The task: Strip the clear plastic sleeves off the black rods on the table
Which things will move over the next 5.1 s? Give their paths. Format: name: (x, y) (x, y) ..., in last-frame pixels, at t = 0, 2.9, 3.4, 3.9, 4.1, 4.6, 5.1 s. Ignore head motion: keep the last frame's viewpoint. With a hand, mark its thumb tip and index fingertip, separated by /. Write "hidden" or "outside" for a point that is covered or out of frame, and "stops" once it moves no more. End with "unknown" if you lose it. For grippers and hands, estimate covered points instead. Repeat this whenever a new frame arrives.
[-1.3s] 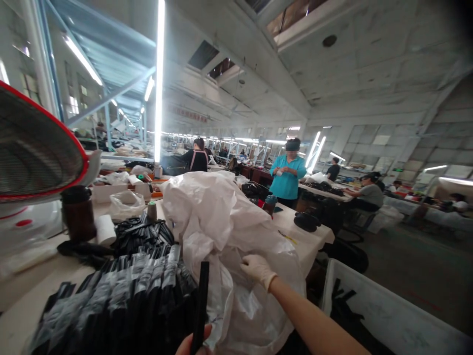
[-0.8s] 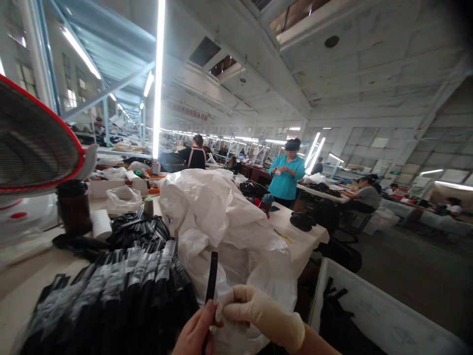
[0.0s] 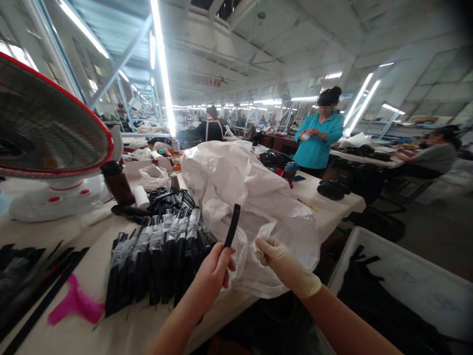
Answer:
black rod: hidden (17, 321) (44, 300) (74, 277) (163, 286) (197, 294) (196, 286)
left hand: (235, 251)/(238, 260) (52, 315)/(42, 310) unknown

